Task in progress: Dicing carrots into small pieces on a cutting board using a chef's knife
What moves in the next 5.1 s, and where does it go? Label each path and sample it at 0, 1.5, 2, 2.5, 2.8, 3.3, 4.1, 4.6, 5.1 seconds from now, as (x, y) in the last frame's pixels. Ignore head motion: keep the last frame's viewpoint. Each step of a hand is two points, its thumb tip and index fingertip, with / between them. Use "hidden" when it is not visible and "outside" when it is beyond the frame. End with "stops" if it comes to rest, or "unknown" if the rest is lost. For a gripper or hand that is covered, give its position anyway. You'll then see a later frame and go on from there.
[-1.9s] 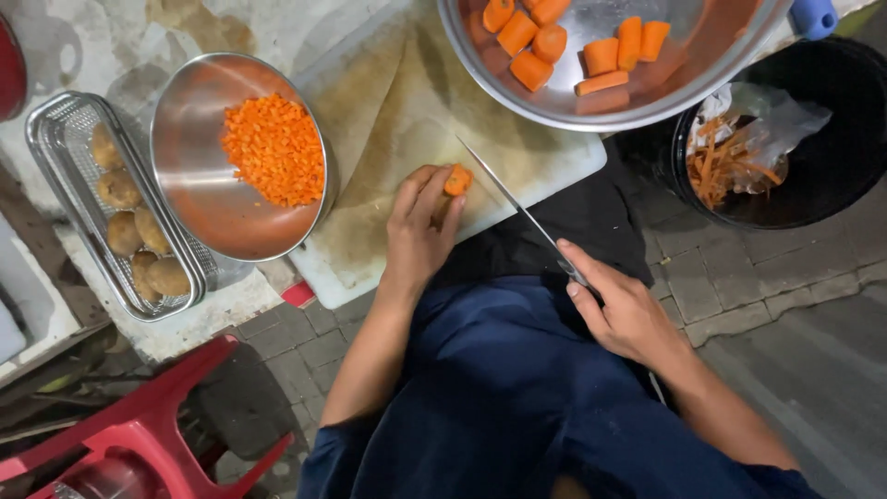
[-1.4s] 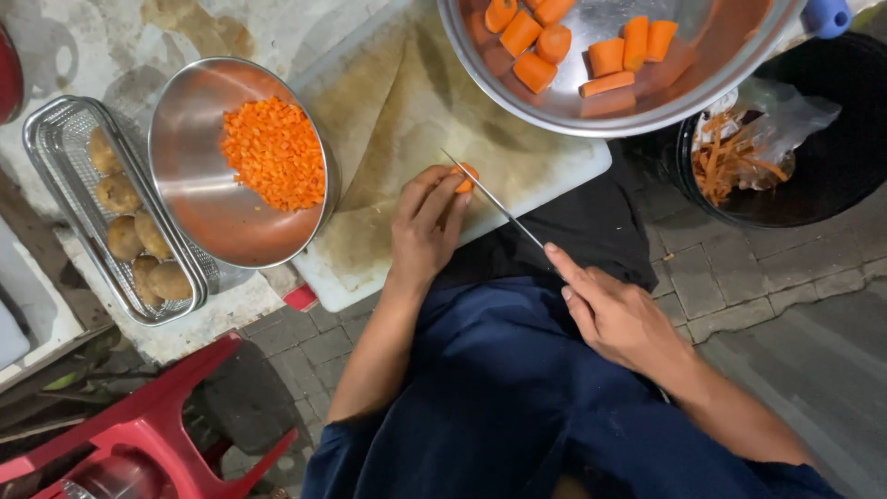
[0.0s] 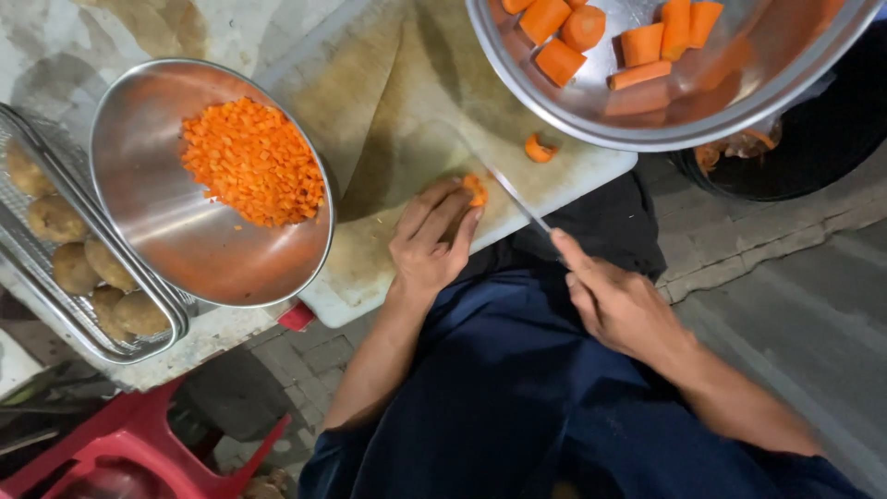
chef's knife with black handle: (524, 208) (538, 228) (530, 249) (513, 233) (499, 215) (536, 214) (632, 233) (567, 243) (578, 257)
short carrot chunk: (473, 191) (474, 201) (474, 199) (474, 194) (478, 200) (454, 210) stops
carrot end trimmings: (541, 147) (541, 147) (541, 147) (541, 147) (541, 147) (541, 147) (541, 147) (513, 164) (529, 176)
left hand: (483, 206)/(473, 195) (484, 218)/(467, 210) (488, 213)/(472, 200) (483, 208)/(472, 198) (487, 217)/(476, 207) (463, 232)/(442, 213) (506, 211)/(489, 177) (514, 181)/(510, 126) (534, 197)/(523, 136)
right hand: (576, 283)/(555, 240) (593, 296)/(564, 246) (587, 319)/(561, 271) (566, 302)/(541, 253) (558, 286)/(528, 239) (601, 288)/(572, 248) (656, 297)/(654, 256) (595, 278)/(583, 236) (602, 294)/(592, 252)

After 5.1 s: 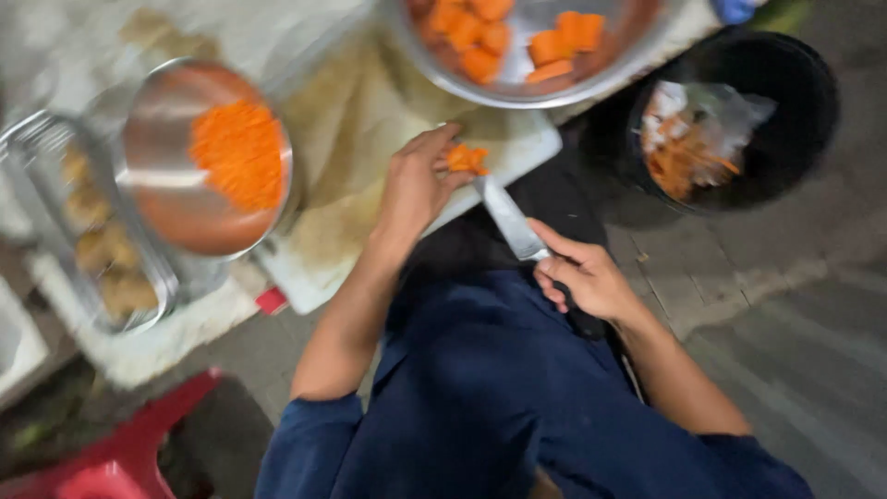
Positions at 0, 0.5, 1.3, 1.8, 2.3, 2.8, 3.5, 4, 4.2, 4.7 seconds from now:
chef's knife with black handle: (518, 231) (722, 243) (717, 227) (752, 178) (457, 203) (449, 197) (454, 210) (432, 191) (439, 198) (429, 183)
short carrot chunk: (404, 187) (404, 187) (404, 187) (395, 190) (410, 196) (418, 185) (407, 164) (406, 171) (412, 171) (405, 168)
carrot end trimmings: (467, 159) (731, 156) hidden hidden hidden hidden hidden hidden hidden hidden
left hand: (476, 180)/(458, 125) (710, 151)/(734, 131) (675, 224)/(667, 204) (400, 195)/(382, 167) (429, 224)/(420, 209) (429, 192)/(417, 179) (411, 173)/(410, 163) (413, 180)/(411, 172) stops
right hand: (544, 266)/(530, 226) (727, 286)/(744, 240) (711, 259)/(725, 228) (731, 222)/(786, 183) (498, 259)/(485, 213) (498, 263)/(479, 224) (505, 274)/(475, 227) (486, 251)/(457, 208) (497, 269)/(465, 222) (482, 248)/(455, 204)

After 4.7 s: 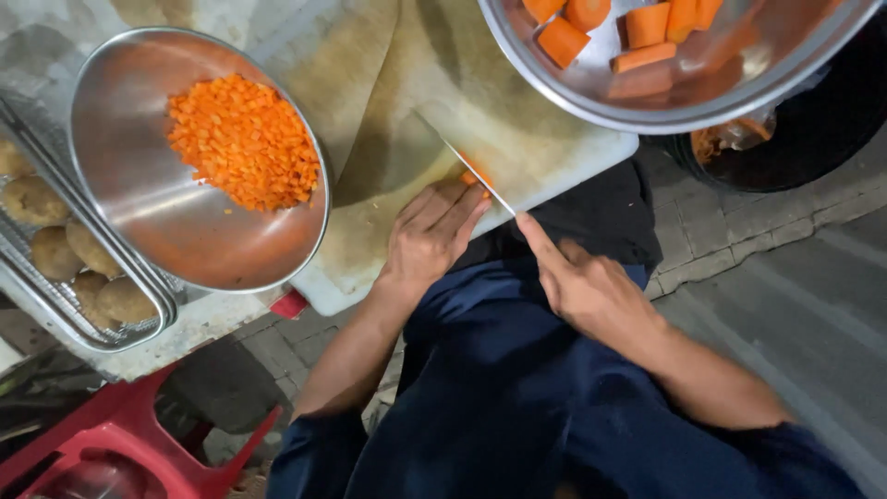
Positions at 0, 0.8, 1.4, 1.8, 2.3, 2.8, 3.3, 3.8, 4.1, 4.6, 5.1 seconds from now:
chef's knife with black handle: (488, 186) (499, 207) (503, 219) (479, 194) (523, 217) (519, 207) (512, 219) (526, 196) (532, 188) (505, 221) (510, 228)
short carrot chunk: (474, 180) (479, 187) (473, 197) (464, 192) (476, 195) (475, 193) (469, 211) (455, 218) (452, 205) (438, 202) (427, 200)
carrot slice: hidden (470, 141) (470, 141) (470, 141) (470, 141) (470, 141) (470, 141) (482, 126) (495, 105) stops
carrot slice: hidden hidden hidden (465, 165) (465, 165) (465, 165) (467, 179) (494, 145) (509, 133) stops
left hand: (489, 198)/(487, 189) (486, 198)/(486, 196) (483, 210)/(484, 206) (478, 216)/(482, 211) (481, 216)/(481, 206) (484, 206)/(467, 197) (463, 218)/(466, 213) (478, 231)/(459, 212) (466, 217)/(463, 203) (426, 211)/(422, 191) (425, 207)/(423, 205)
right hand: (547, 266)/(522, 216) (552, 281)/(528, 229) (553, 292)/(533, 238) (533, 269)/(509, 218) (570, 288)/(551, 230) (573, 278)/(549, 225) (583, 275)/(546, 233) (577, 259)/(549, 202) (586, 261)/(564, 204) (560, 281)/(531, 228) (562, 289)/(535, 236)

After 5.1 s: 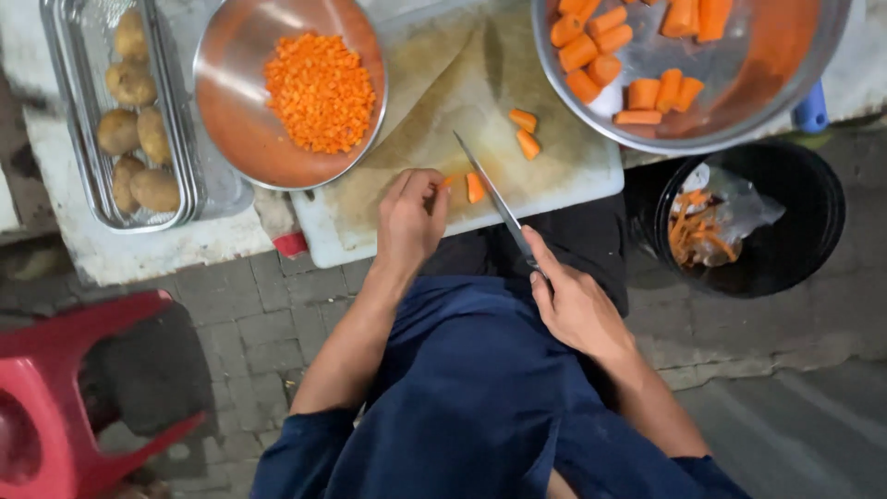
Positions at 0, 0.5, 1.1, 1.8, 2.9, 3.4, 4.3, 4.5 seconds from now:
chef's knife with black handle: (507, 216) (503, 211) (497, 213) (493, 206) (480, 198) (490, 214) (523, 214) (526, 218)
short carrot chunk: (445, 183) (474, 182) (468, 186) (468, 188) (463, 182) (465, 191) (464, 184) (469, 192)
left hand: (442, 188)/(442, 183) (487, 204)/(488, 194) (467, 203)/(475, 196) (477, 205)/(472, 197) (468, 194)/(472, 189) (466, 199)/(470, 192) (465, 199)/(466, 185) (468, 195)/(480, 179)
right hand: (538, 280)/(526, 228) (530, 279)/(522, 228) (524, 281)/(515, 227) (537, 277)/(517, 227) (517, 265)/(501, 217) (529, 286)/(513, 229) (554, 277)/(543, 222) (558, 281)/(546, 226)

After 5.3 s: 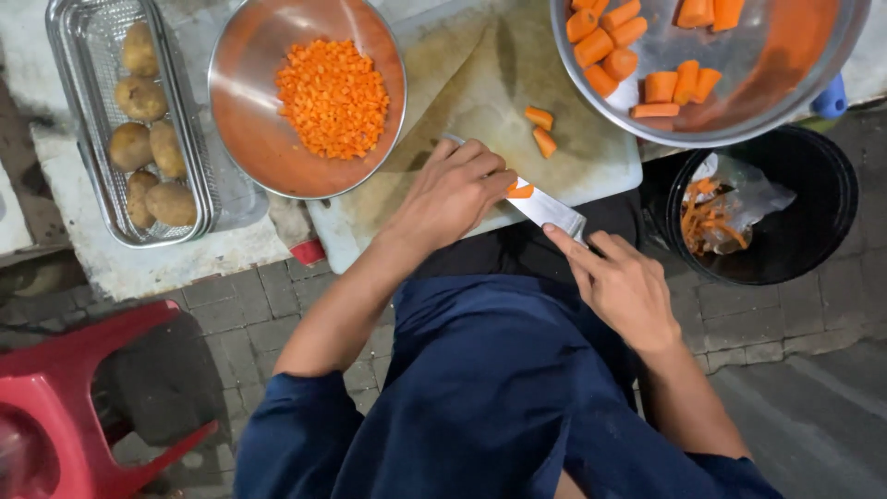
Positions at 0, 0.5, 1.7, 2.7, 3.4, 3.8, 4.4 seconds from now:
chef's knife with black handle: (546, 211) (561, 193) (521, 213) (511, 202) (513, 204) (502, 194) (499, 199)
left hand: (513, 183)/(510, 182) (486, 178)/(493, 169) (497, 188)/(496, 180) (492, 185)/(494, 183) (488, 186)/(490, 184) stops
right hand: (576, 254)/(546, 233) (586, 253)/(571, 225) (546, 273)/(539, 235) (550, 270)/(532, 226) (554, 271)/(534, 227) (541, 256)/(521, 216) (540, 265)/(520, 222)

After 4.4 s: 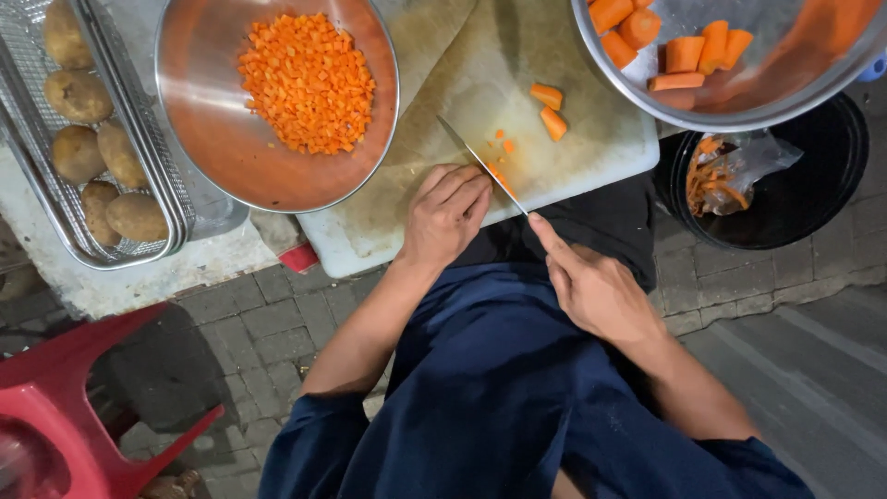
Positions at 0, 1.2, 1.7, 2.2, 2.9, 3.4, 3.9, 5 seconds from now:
chef's knife with black handle: (507, 191) (546, 202) (564, 205) (563, 190) (610, 227) (524, 205) (518, 200) (573, 193)
small bunch of diced carrot: (504, 146) (504, 146) (504, 146) (504, 146) (504, 146) (490, 161) (480, 154) hidden
left hand: (490, 182)/(493, 180) (495, 191)/(498, 178) (533, 201)/(538, 186) (428, 181)/(431, 168) (473, 179)/(486, 141) (501, 188)/(488, 126) (504, 168)/(489, 122) (397, 200)/(405, 176)
right hand: (554, 262)/(532, 216) (591, 254)/(563, 227) (599, 255)/(576, 235) (604, 244)/(582, 226) (650, 306)/(639, 264) (548, 244)/(537, 208) (541, 245)/(531, 208) (610, 249)/(591, 205)

